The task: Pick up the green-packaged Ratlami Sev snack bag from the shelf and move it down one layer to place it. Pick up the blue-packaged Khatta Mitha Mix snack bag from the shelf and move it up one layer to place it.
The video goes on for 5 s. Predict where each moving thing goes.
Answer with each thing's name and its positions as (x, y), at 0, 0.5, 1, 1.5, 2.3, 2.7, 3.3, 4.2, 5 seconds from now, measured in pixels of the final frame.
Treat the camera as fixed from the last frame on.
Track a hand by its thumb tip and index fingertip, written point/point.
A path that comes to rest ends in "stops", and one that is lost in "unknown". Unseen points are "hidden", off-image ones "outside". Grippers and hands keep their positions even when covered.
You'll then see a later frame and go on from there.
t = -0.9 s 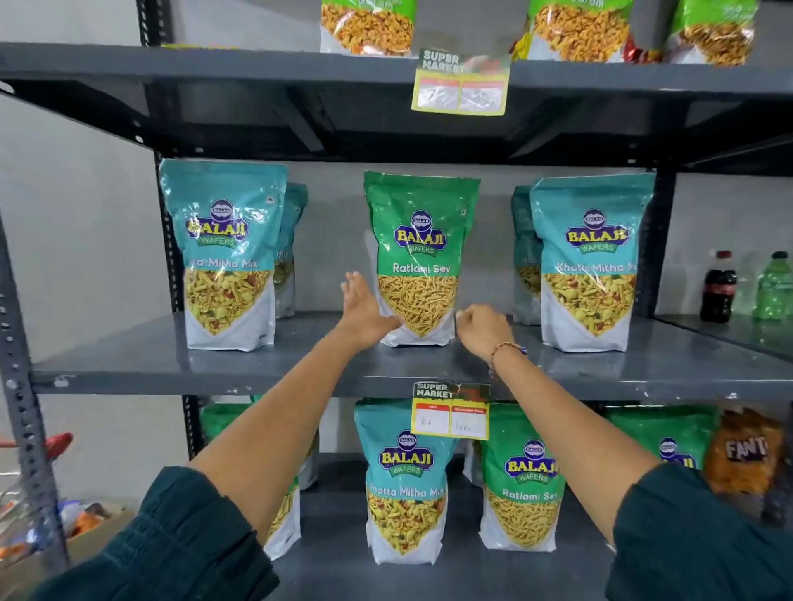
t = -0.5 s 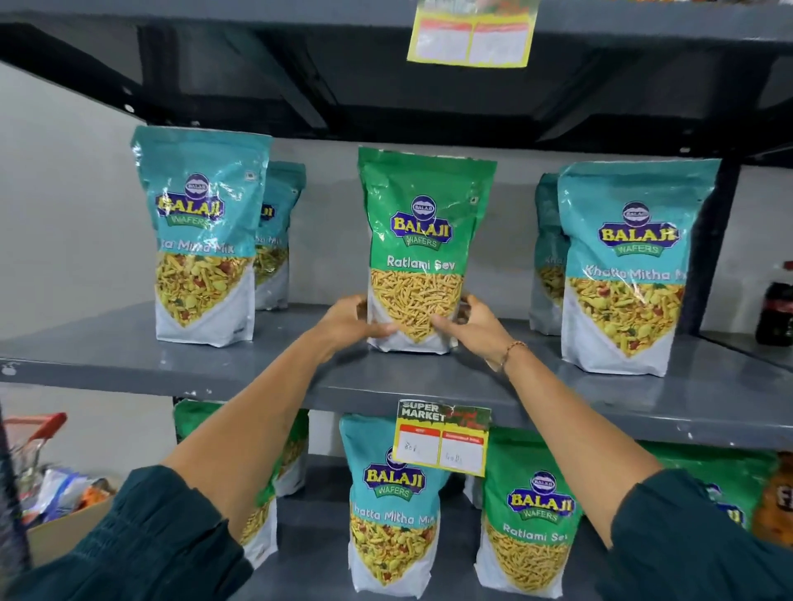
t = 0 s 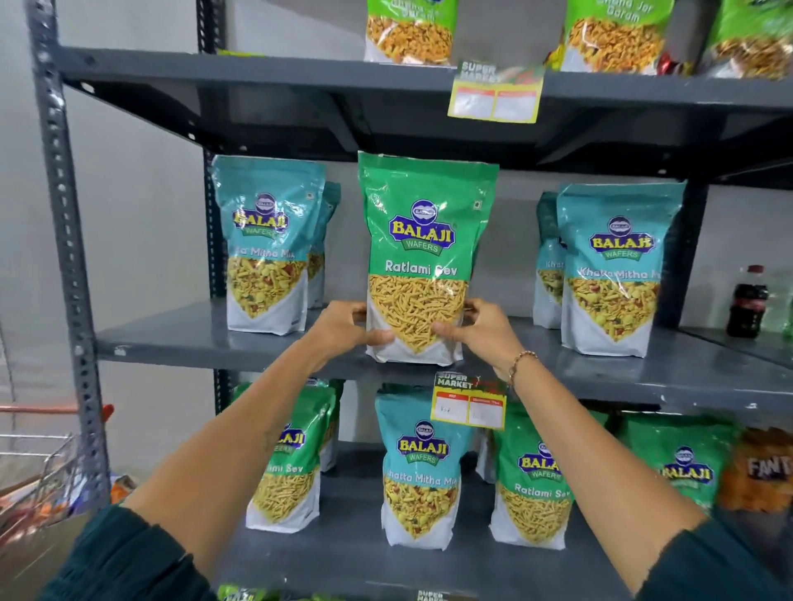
green Ratlami Sev snack bag: (421, 260) (372, 353) (342, 479) (335, 478) stops
blue Khatta Mitha Mix snack bag: (423, 468) (423, 468) (423, 468) (423, 468) (423, 468) (427, 458) (462, 489) (481, 377) (447, 254)
left hand: (403, 338)/(379, 331) (343, 475)/(333, 424) (320, 570)/(294, 525) (315, 555)/(296, 518) (424, 524)/(392, 481) (402, 524)/(387, 489) (441, 557)/(425, 513) (443, 485)/(415, 431) (429, 319)/(413, 297)
right hand: (428, 325)/(446, 307) (384, 453)/(417, 409) (346, 564)/(378, 516) (337, 547)/(368, 506) (436, 526)/(468, 495) (429, 526)/(445, 502) (463, 568)/(484, 552) (486, 497)/(498, 462) (456, 324)/(462, 309)

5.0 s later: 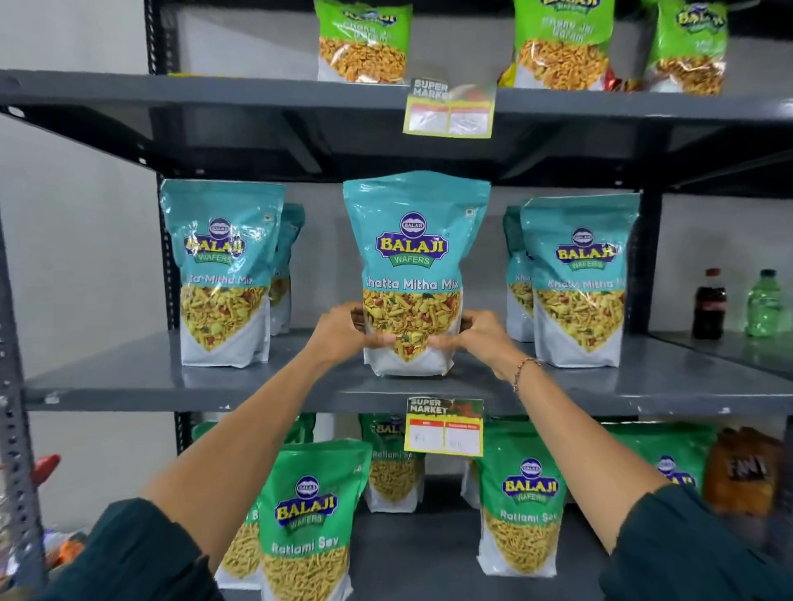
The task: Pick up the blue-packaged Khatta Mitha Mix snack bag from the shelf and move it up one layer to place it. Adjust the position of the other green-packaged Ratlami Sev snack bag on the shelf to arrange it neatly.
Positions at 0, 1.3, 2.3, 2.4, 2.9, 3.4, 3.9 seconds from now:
green Ratlami Sev snack bag: (307, 523) (307, 523) (307, 523) (307, 523) (310, 513) (390, 494) (402, 485)
blue Khatta Mitha Mix snack bag: (413, 273) (416, 280) (416, 342) stops
left hand: (397, 341)/(380, 319) (401, 344)/(386, 321) (277, 531)/(270, 533) (270, 550)/(256, 552) (301, 590)/(267, 559) (382, 565)/(351, 538) (393, 550)/(364, 523)
right hand: (426, 345)/(432, 328) (429, 329)/(432, 325) (347, 552)/(344, 559) (358, 565)/(352, 570) outside/(339, 560) (401, 573)/(413, 538) (411, 558)/(420, 528)

